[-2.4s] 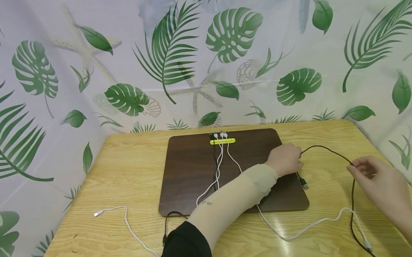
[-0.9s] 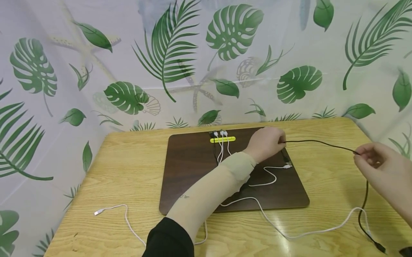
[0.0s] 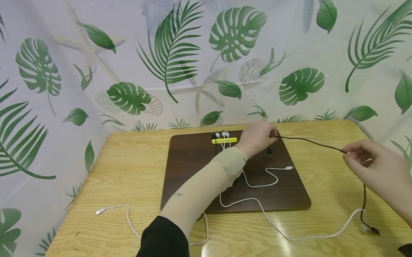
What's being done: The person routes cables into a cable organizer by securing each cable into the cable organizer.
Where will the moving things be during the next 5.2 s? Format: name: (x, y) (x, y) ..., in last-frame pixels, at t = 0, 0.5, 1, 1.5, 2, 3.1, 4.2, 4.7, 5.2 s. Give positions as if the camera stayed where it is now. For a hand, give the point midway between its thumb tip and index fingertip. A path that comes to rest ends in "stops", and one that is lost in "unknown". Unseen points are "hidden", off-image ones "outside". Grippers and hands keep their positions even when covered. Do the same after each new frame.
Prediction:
black USB cable: (333, 148) (331, 145) (330, 122) (328, 116) (301, 132) (285, 147) (279, 154) (277, 161) (275, 166)
left hand: (276, 138) (272, 132) (272, 121) (263, 110) (252, 113) (243, 121) (240, 130) (239, 135) (237, 139)
right hand: (340, 151) (336, 147) (341, 124) (334, 119) (305, 136) (291, 149) (284, 157) (282, 163) (280, 167)

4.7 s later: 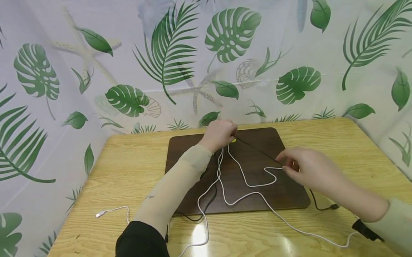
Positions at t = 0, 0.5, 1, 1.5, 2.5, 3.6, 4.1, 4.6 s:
black USB cable: (276, 161) (273, 166) (271, 171) (270, 173) (271, 176) stops
right hand: (280, 162) (278, 166) (277, 171) (276, 173) (276, 176) stops

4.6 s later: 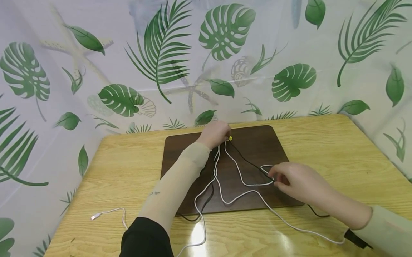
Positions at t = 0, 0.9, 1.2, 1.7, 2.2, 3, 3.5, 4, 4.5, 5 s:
left hand: (233, 137) (232, 137) (232, 138) (232, 139) (233, 141) (233, 142) (231, 145) (230, 146) (231, 147) (228, 155)
right hand: (273, 176) (272, 176) (272, 177) (271, 178) (273, 174) (278, 172) (279, 174) (279, 173) (281, 171) (281, 170)

